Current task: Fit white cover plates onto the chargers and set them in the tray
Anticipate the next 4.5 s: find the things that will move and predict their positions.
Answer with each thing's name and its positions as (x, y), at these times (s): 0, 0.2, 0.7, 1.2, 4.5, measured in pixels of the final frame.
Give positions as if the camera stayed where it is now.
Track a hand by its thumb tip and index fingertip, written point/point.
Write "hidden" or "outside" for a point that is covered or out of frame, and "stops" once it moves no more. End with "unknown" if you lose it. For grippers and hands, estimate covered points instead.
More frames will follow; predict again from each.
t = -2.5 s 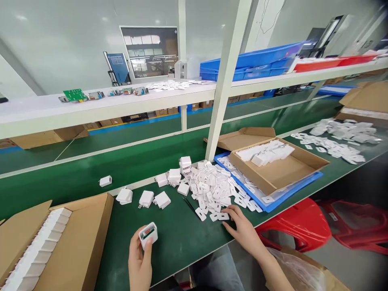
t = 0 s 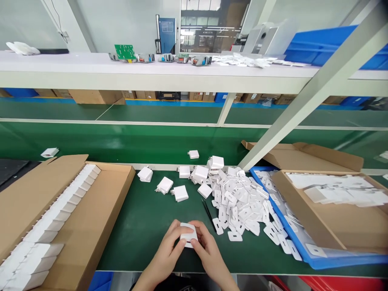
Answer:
white charger: (188, 233) (178, 238) (171, 230) (166, 224) (52, 240)
white charger: (193, 154) (193, 154) (207, 152) (177, 163) (185, 167)
left hand: (185, 238)/(192, 234) (178, 248)/(181, 229) unknown
right hand: (190, 237)/(186, 225) (185, 248)/(179, 228) (205, 150)/(210, 149) (182, 168)/(181, 163) (220, 236)/(220, 227)

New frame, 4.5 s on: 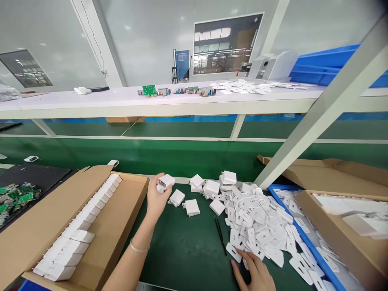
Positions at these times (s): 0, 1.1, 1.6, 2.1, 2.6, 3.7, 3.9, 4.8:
white charger: (166, 183) (182, 254) (185, 249) (193, 243) (191, 247) (101, 228) (92, 226) (92, 226)
white cover plate: (234, 252) (185, 256) (185, 252) (192, 257) (190, 260) hidden hidden hidden
white charger: (113, 163) (113, 163) (113, 163) (113, 163) (113, 163) (113, 163) (113, 163) (215, 168)
left hand: (169, 184)/(164, 175) (185, 256)/(186, 253) (179, 246)/(188, 244) (186, 249)/(197, 242) (176, 235)/(190, 230) (105, 209)/(98, 209) (153, 180)/(152, 176) (209, 177)/(209, 162)
right hand: (235, 262)/(236, 251) (191, 261)/(184, 248) (194, 245)/(187, 235) (194, 249)/(193, 234) (195, 257)/(191, 234) unknown

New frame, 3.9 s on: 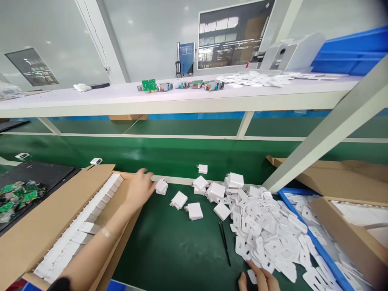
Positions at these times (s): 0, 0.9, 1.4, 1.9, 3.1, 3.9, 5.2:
white charger: (202, 169) (206, 174) (191, 233) (184, 245) (189, 253) (189, 252) (202, 245)
white cover plate: hidden hidden (221, 238) (217, 233) (222, 235) (198, 258) (203, 258)
left hand: (154, 181)/(153, 176) (214, 181)/(214, 165) (196, 246)/(193, 224) (191, 253)/(189, 240) (190, 264)/(194, 246) (187, 245)/(194, 247) (198, 247)/(201, 236)

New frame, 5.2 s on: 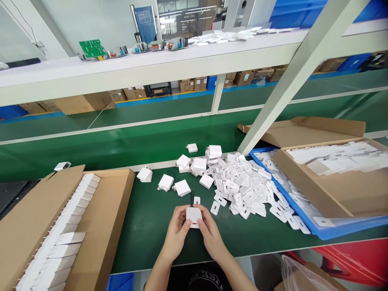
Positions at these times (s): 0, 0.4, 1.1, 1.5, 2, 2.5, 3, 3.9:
white charger: (193, 216) (193, 220) (192, 221) (194, 225) (193, 224) (194, 223) (193, 226) (192, 222)
white cover plate: (194, 226) (194, 230) (192, 231) (194, 235) (193, 234) (194, 234) (193, 236) hidden
left hand: (190, 218)/(191, 208) (187, 222)/(190, 212) (184, 227)/(188, 213) (186, 231)/(189, 216) (187, 227)/(190, 218) (185, 226)/(190, 217) (186, 229)/(191, 218) (173, 224)/(184, 211)
right hand: (198, 218)/(193, 208) (195, 224)/(192, 216) (193, 228)/(191, 218) (192, 232)/(193, 220) (195, 228)/(194, 222) (194, 228)/(193, 221) (190, 234)/(194, 222) (191, 234)/(194, 216)

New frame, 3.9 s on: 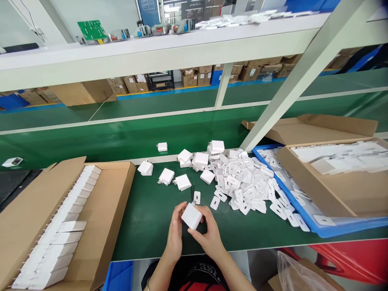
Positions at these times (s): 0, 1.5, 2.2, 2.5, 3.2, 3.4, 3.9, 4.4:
white charger: (192, 216) (88, 210) (93, 207) (100, 207) (102, 201) (145, 200) (172, 209) (173, 221)
white cover plate: (197, 197) (197, 197) (197, 197) (197, 197) (199, 199) (202, 199) (196, 214) (182, 223)
left hand: (173, 217)/(184, 204) (84, 212)/(86, 210) (89, 211)/(93, 205) (97, 210)/(103, 203) (108, 201)/(106, 197) (143, 203)/(145, 199) (175, 215)/(175, 202) (175, 225)/(180, 215)
right hand: (191, 226)/(194, 209) (193, 220)/(189, 213) (191, 219)/(187, 219) (197, 217)/(192, 216) (200, 202)/(200, 194) (202, 205)/(202, 194) (200, 213)/(194, 203) (185, 218)/(182, 221)

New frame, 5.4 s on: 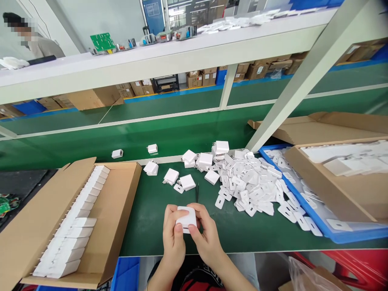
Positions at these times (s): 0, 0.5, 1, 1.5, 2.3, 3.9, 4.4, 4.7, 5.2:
white charger: (187, 217) (188, 218) (186, 219) (149, 207) (96, 206) (108, 204) (113, 206) (113, 204) (109, 205)
white charger: (117, 154) (117, 154) (117, 154) (117, 154) (117, 154) (117, 154) (223, 135) (224, 129) (209, 176)
left hand: (178, 222)/(187, 215) (180, 222)/(189, 217) (166, 216)/(176, 199) (152, 203)/(147, 196) (101, 205)/(101, 206) (107, 209)/(110, 198) (112, 213)/(115, 199) (113, 210)/(115, 200) (112, 210)/(111, 201)
right hand: (188, 222)/(185, 211) (187, 221)/(187, 214) (185, 231)/(185, 208) (181, 226)/(180, 205) (201, 218)/(197, 211) (233, 163)/(227, 157) (219, 137)/(222, 135) (225, 139)/(223, 131) (215, 181)/(212, 170)

